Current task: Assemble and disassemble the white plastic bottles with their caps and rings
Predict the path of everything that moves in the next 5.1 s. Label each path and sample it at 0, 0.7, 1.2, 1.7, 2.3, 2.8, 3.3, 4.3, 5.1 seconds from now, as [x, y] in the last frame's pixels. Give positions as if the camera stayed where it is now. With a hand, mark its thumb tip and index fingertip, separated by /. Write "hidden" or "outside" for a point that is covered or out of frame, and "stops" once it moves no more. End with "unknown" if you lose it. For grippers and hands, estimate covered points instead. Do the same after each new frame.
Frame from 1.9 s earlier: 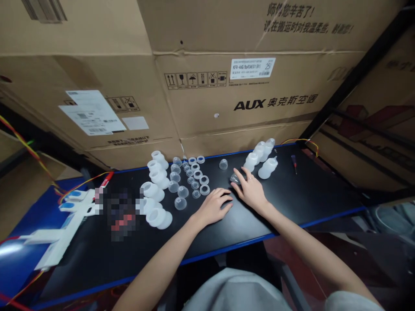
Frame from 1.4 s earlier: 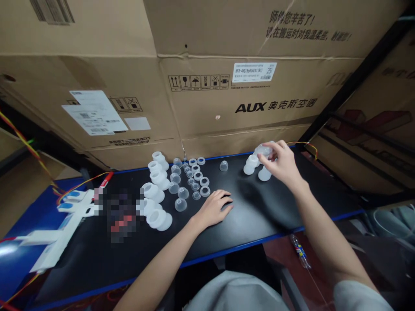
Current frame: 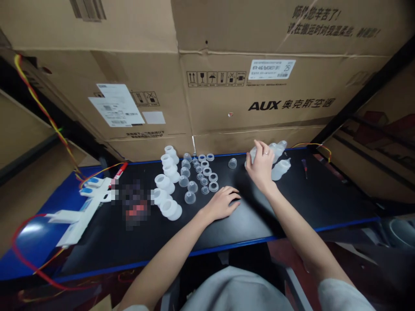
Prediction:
white screw ring: [214, 187] [218, 181] [222, 177] [226, 180] hidden hidden [229, 183] [231, 185] [227, 180]
clear bottle nipple: [205, 190] [205, 190] [205, 190] [205, 190] [205, 190] [207, 184] [245, 165] [231, 183] [227, 180]
left hand: [239, 202]/[242, 199] [232, 193]/[232, 192] [233, 193]/[236, 194] [235, 195]/[237, 198] [245, 212]/[241, 211] [247, 211]/[242, 212] [228, 186]/[231, 183] [232, 192]/[231, 181] [227, 186]/[222, 170]
right hand: [248, 153]/[251, 141] [230, 173]/[225, 163] [233, 171]/[230, 163] [230, 173]/[225, 170] [218, 185]/[216, 179] [211, 181]/[210, 181] [244, 156]/[241, 159] [227, 185]/[221, 177] [230, 178]/[226, 171]

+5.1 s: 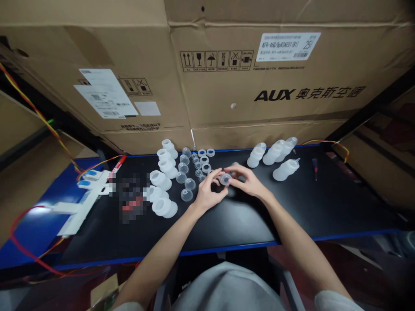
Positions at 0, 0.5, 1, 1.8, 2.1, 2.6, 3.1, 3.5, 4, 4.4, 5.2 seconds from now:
clear bottle nipple: [226, 179] [226, 174] [222, 178] [234, 172] [230, 181] [227, 173] [223, 177] [228, 176] stops
white plastic bottle: [165, 207] [165, 207] [165, 207] [218, 186] [215, 199] [214, 190] [214, 190] [216, 193] [215, 190] stops
left hand: [225, 186]/[221, 168] [215, 187]/[210, 177] [175, 206]/[146, 206] [223, 185]/[225, 182] [214, 189]/[228, 193] [217, 187]/[221, 185] [219, 184]/[222, 183] [218, 191]/[224, 189] [218, 189]/[221, 184] [221, 191]/[218, 177] [222, 190]/[222, 180]
right hand: [229, 178]/[225, 169] [227, 176]/[223, 169] [220, 181]/[220, 171] [233, 175]/[228, 169] [231, 182]/[221, 179] [225, 180]/[225, 176] [225, 185]/[219, 173] [228, 182]/[219, 175] [223, 182]/[219, 172] [224, 179]/[221, 169] [221, 179]/[225, 183]

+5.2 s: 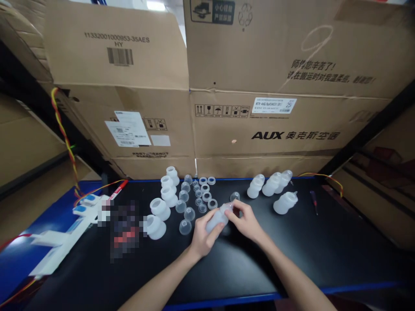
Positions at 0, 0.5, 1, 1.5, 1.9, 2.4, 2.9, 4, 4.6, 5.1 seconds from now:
clear dome cap: [235, 197] [235, 197] [235, 197] [235, 197] [234, 196] [234, 194] [229, 203] [238, 210] [259, 218] [269, 191]
white screw ring: [226, 210] [227, 215] [226, 208] [226, 210] [226, 209] [222, 205] [225, 209] [235, 216] [255, 222] hidden
clear bottle nipple: [230, 206] [231, 210] [230, 203] [230, 206] [230, 205] [226, 199] [228, 203] [238, 210] [259, 218] hidden
white plastic bottle: [217, 221] [219, 230] [219, 224] [218, 227] [216, 220] [214, 215] [217, 220] [227, 226] [251, 226] [262, 200]
left hand: [223, 222]/[223, 211] [221, 222]/[227, 222] [222, 216]/[226, 214] [221, 223]/[226, 222] [226, 223]/[219, 205] [224, 217]/[218, 205] [225, 221]/[222, 213] [229, 235]/[224, 212] [202, 252]/[206, 248] [224, 224]/[222, 207]
right hand: [223, 210]/[226, 214] [233, 217]/[229, 187] [226, 211]/[223, 192] [229, 218]/[224, 192] [227, 209]/[227, 190] [235, 195]/[236, 185] [230, 210]/[226, 197] [233, 216]/[237, 203] [250, 227]/[259, 208] [237, 207]/[236, 194]

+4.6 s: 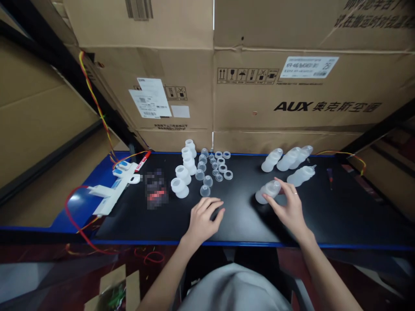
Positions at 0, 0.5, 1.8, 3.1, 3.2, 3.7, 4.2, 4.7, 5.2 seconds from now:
clear dome cap: [274, 187] [286, 164] stops
white plastic bottle: [266, 194] [279, 173] stops
white screw ring: [228, 175] hidden [241, 174] [236, 176] [237, 177] [238, 177] [237, 178] [233, 184] [235, 179]
clear bottle nipple: [219, 178] hidden hidden [236, 175] [236, 175] [238, 175] [237, 176] [236, 181] [237, 177]
left hand: [222, 209]/[225, 206] [239, 192]/[237, 178] [227, 183]/[235, 174] [236, 181]/[234, 175] [236, 181]/[234, 175] [238, 183]/[235, 177] [234, 180]/[233, 174] [235, 183]/[236, 182] [234, 182]/[235, 173]
right hand: [265, 194]/[274, 179] [253, 177]/[254, 165] [240, 176]/[242, 171] [239, 179]/[237, 174] [240, 179]/[237, 174] [241, 177]/[238, 174] [240, 179]/[237, 175] [236, 189]/[231, 175] [237, 184]/[235, 172]

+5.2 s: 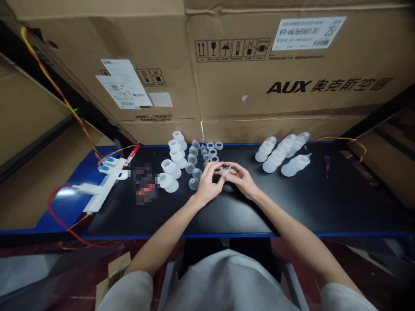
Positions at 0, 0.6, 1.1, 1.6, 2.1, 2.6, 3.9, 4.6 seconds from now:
white screw ring: [224, 172] [229, 167] [234, 165] [237, 164] [232, 170] [232, 168] [240, 170] [243, 171]
clear bottle nipple: [226, 169] [231, 167] [237, 163] [240, 161] [236, 167] [236, 165] hidden hidden
white plastic bottle: [169, 183] [163, 182] [207, 184] [231, 175] [224, 182] [223, 178] [228, 173] [230, 177]
left hand: [224, 175]/[224, 166] [176, 177]/[158, 168] [210, 183]/[205, 172] [234, 177]/[232, 166] [230, 177]/[231, 176] [230, 176]/[230, 170] [229, 179]/[227, 165] [233, 183]/[230, 170]
right hand: [226, 177]/[225, 164] [230, 172]/[232, 165] [234, 168]/[236, 161] [239, 167]/[238, 159] [234, 176]/[230, 163] [238, 171]/[237, 156] [236, 165]/[236, 164] [242, 164]/[242, 166]

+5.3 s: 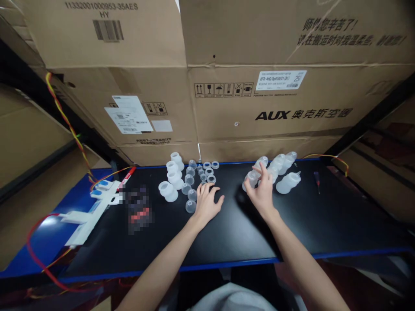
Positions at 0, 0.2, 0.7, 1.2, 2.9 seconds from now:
white screw ring: [211, 180] [211, 180] [218, 183] [223, 185] hidden
clear dome cap: [191, 206] [191, 206] [191, 206] [191, 206] [274, 157]
left hand: [221, 195]/[220, 190] [220, 194]/[219, 187] [209, 190]/[218, 185] [215, 193]/[219, 186] [274, 161]/[280, 156]
right hand: [249, 179]/[259, 161] [250, 180]/[256, 167] [218, 188]/[213, 177] [222, 189]/[224, 187] unknown

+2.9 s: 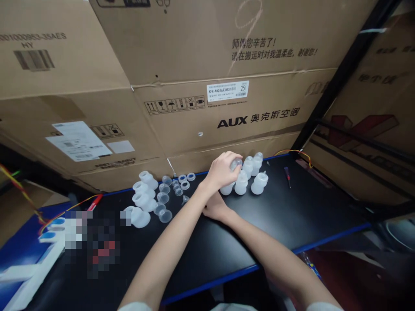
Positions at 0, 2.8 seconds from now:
clear dome cap: [236, 163] [226, 178]
left hand: [238, 166]/[242, 161] [212, 198]/[209, 180]

